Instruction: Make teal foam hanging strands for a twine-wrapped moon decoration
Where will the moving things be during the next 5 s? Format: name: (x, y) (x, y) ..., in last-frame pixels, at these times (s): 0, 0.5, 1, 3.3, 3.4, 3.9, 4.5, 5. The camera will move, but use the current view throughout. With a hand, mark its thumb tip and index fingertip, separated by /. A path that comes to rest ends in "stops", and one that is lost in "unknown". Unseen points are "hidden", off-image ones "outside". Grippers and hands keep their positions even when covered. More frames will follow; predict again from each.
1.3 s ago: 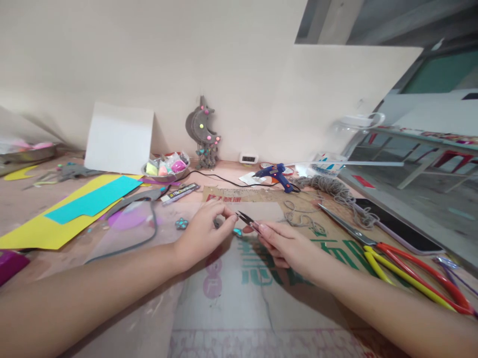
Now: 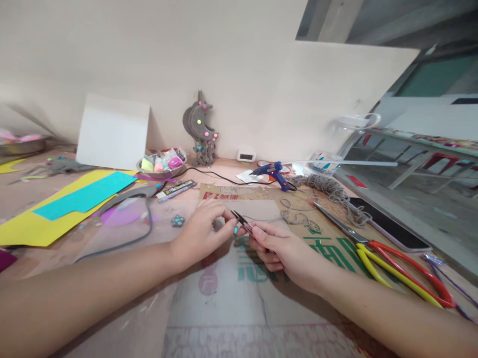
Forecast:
pink thread snips: (247, 226) (249, 223) (268, 194) (274, 201) stops
blue hot glue gun: (272, 171) (272, 171) (272, 171) (272, 171) (272, 171) (272, 171) (290, 166) (282, 209)
twine-wrapped teal foam piece: (236, 230) (236, 229) (233, 228) (229, 216) (232, 217) (232, 212) (228, 208) (228, 208)
left hand: (234, 220)/(230, 229) (233, 220)/(231, 228) (233, 232)/(246, 220) (230, 217)/(227, 220) (232, 219)/(229, 222) (231, 214)/(231, 218) (228, 211)/(231, 212) (230, 212)/(230, 213)
right hand: (250, 226)/(244, 236) (251, 225)/(245, 232) (270, 201)/(263, 197) outside/(250, 356) (269, 258)/(257, 254) (273, 183)/(275, 176) (281, 177)/(279, 182) (270, 216)/(268, 221)

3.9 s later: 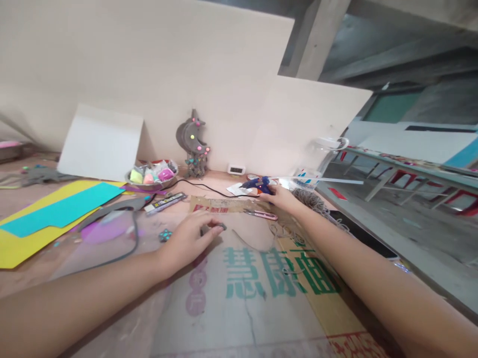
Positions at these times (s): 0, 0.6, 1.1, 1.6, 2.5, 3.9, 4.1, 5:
blue hot glue gun: (259, 185) (276, 181) (269, 222) (265, 227) (265, 228) hidden (265, 227) hidden
right hand: (260, 196)/(262, 189) (267, 191)/(266, 195) (257, 229)/(255, 234) (256, 235)/(260, 246) (255, 234)/(265, 247) unknown

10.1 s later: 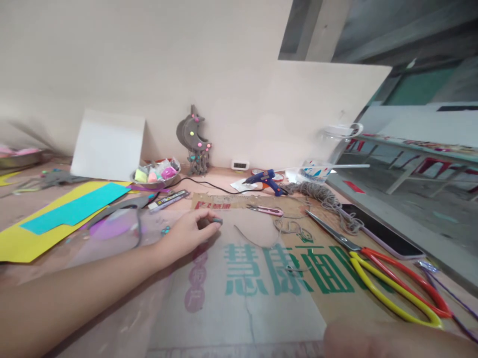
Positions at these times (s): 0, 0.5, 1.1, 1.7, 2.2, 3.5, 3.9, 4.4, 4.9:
twine-wrapped teal foam piece: (217, 220) (212, 220) (216, 222) (218, 224) (218, 227) stops
short twine strand: (251, 242) (242, 237) (232, 231) stops
left hand: (215, 225)/(217, 225) (217, 225)/(217, 225) (219, 228)/(221, 228) (216, 231)/(221, 231) (217, 232)/(222, 232) stops

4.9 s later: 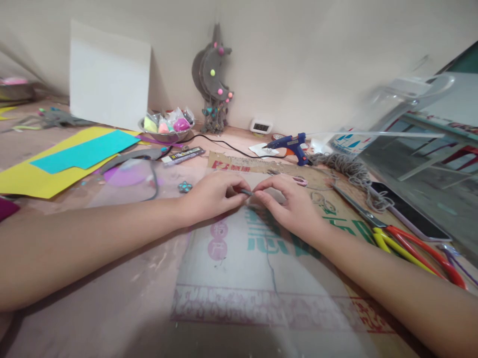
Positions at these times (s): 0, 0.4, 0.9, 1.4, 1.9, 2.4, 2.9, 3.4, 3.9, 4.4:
twine-wrapped teal foam piece: (246, 192) (246, 192) (246, 192) (246, 187) (246, 187) (244, 186) stops
left hand: (243, 197)/(249, 198) (244, 198)/(249, 198) (243, 198)/(250, 198) (244, 193)/(251, 192) (245, 192)/(249, 194) stops
right hand: (257, 193)/(257, 194) (256, 193)/(256, 198) (262, 188)/(256, 192) (249, 205)/(251, 181) (257, 197)/(252, 180) (270, 192)/(272, 195) (270, 189)/(255, 186) (268, 193)/(250, 187) (261, 195)/(259, 191) (275, 181)/(279, 187)

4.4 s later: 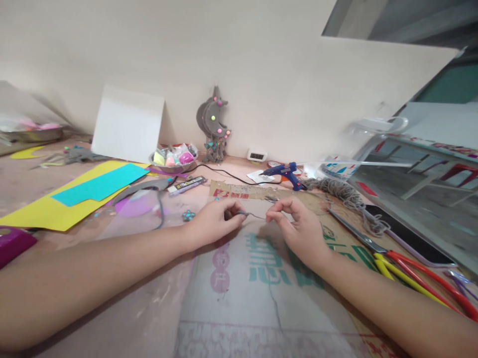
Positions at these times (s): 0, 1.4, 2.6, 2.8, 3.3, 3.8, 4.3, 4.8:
right hand: (271, 209)/(275, 215) (266, 212)/(260, 197) (261, 219)/(252, 213) (262, 220)/(250, 217) (262, 220)/(255, 211) (259, 222)/(256, 205) (259, 220)/(255, 205) (267, 219)/(276, 230)

